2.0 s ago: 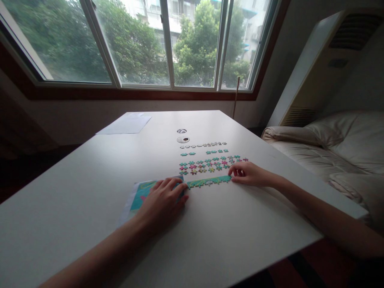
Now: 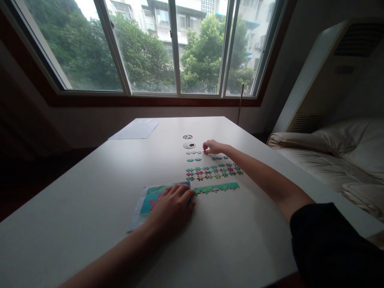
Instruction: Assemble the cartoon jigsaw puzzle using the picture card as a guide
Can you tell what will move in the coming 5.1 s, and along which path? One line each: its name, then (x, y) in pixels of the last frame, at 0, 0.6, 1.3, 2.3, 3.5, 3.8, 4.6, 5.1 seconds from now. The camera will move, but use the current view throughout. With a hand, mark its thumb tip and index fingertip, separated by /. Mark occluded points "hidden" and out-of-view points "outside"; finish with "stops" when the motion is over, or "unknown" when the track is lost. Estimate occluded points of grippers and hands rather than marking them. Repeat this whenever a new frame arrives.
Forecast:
light green puzzle piece: (205, 151) (226, 202) (225, 205) (222, 207) (216, 209) stops
left hand: (192, 202)/(195, 195) (192, 202)/(195, 195) (193, 202)/(196, 195) (191, 202)/(194, 195) (210, 228)/(215, 212) (209, 228)/(216, 212) (209, 228)/(215, 212) (206, 223)/(214, 212)
right hand: (206, 154)/(204, 152) (230, 205)/(226, 204) (228, 208)/(227, 206) (230, 209)/(226, 208) (228, 211)/(218, 210) (228, 212)/(219, 210) (230, 226)/(220, 217) (232, 222)/(221, 214)

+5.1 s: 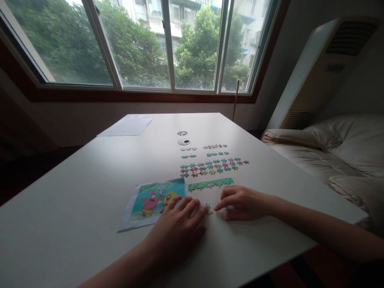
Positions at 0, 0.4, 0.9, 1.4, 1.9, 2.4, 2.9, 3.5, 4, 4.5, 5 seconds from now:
light green puzzle piece: (209, 210) (206, 209) (205, 211) (201, 214) (201, 215) (201, 215) (204, 217) stops
left hand: (200, 222)/(209, 210) (200, 232)/(209, 215) (200, 238)/(208, 216) (201, 235)/(204, 224) (199, 230)/(201, 229) (199, 223)/(203, 221) (139, 182)/(139, 176) (137, 187)/(135, 181) (137, 186)/(135, 182) (132, 207)/(143, 185) (133, 209)/(143, 188)
right hand: (228, 221)/(216, 212) (235, 180)/(230, 177) (234, 183)/(229, 180) stops

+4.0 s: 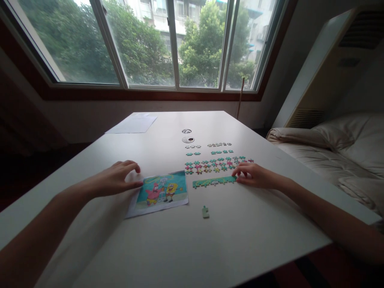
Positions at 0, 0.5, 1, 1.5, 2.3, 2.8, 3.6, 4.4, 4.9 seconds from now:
left hand: (141, 179)/(140, 175) (137, 199)/(148, 178) (137, 200)/(148, 181) (136, 199)/(148, 182) (135, 199)/(148, 182) (135, 196)/(149, 182) (135, 195)/(148, 182) stops
right hand: (238, 180)/(233, 178) (238, 180)/(233, 178) (238, 180)/(233, 178) (238, 180)/(233, 178) (238, 180)/(234, 178) (237, 180)/(233, 178) (250, 156)/(249, 156) (254, 159)/(253, 159) (251, 154)/(251, 155)

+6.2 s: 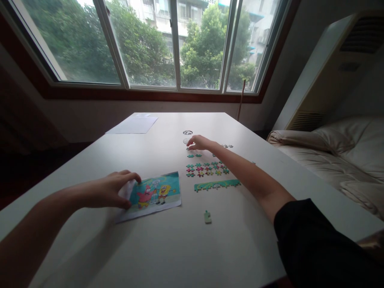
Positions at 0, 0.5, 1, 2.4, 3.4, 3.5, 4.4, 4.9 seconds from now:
light green puzzle piece: (208, 217) (208, 217) (208, 217) (208, 217) (208, 217) (208, 217) (201, 223) (200, 225)
light green puzzle piece: (188, 149) (189, 148) (234, 196) (245, 213) stops
left hand: (128, 204)/(140, 185) (128, 203)/(141, 185) (128, 202)/(141, 184) (127, 204)/(135, 183) (126, 199)/(136, 182) (129, 195)/(138, 178) (189, 253)/(205, 237) (190, 255)/(207, 238)
right hand: (190, 150)/(187, 148) (189, 150)/(187, 148) (233, 195)/(229, 191) (247, 218)/(250, 210) (253, 220)/(250, 209) stops

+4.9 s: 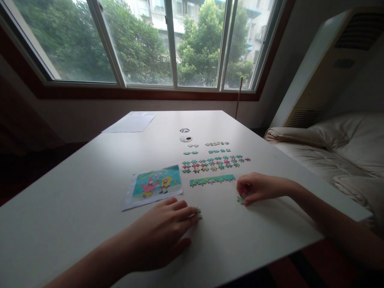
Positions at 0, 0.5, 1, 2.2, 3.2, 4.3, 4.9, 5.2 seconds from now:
teal puzzle piece: (228, 150) (228, 150) (228, 150) (228, 150) (228, 150) (230, 151) (244, 178) (243, 181)
left hand: (188, 238)/(204, 224) (194, 230)/(204, 222) (190, 225)/(207, 220) stops
right hand: (247, 207)/(245, 199) (246, 207)/(244, 198) (245, 207)/(242, 198) (231, 153)/(228, 152) (229, 152)/(226, 150) (229, 153)/(230, 150) (245, 180)/(246, 178) (246, 178)/(245, 178)

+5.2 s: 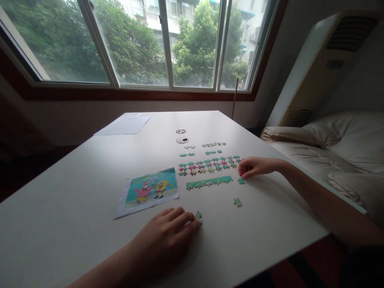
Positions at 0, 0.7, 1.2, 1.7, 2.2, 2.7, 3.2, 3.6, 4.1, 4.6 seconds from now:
light green puzzle piece: (199, 217) (199, 217) (199, 218) (199, 218) (199, 217) (199, 216) (204, 214) (209, 215) (208, 216) (206, 216)
teal puzzle piece: (220, 151) (220, 151) (220, 152) (233, 162) (246, 178) (246, 177) (230, 174) (207, 205) (207, 208) (205, 208)
left hand: (189, 233)/(202, 228) (190, 232)/(203, 228) (190, 234)/(203, 228) (190, 233)/(204, 227) (190, 233)/(203, 228) (189, 233)/(202, 227) (193, 236)/(206, 223) (196, 253)/(211, 223) (195, 252)/(211, 223) (194, 250)/(209, 224)
right hand: (243, 179)/(243, 179) (230, 158)/(230, 158) (221, 155)/(220, 152) (237, 163)/(233, 162) (248, 178)/(245, 178) (250, 181)/(246, 177) (234, 178)/(228, 175) (208, 207)/(208, 205) (208, 207)/(207, 206) (220, 173)/(220, 173)

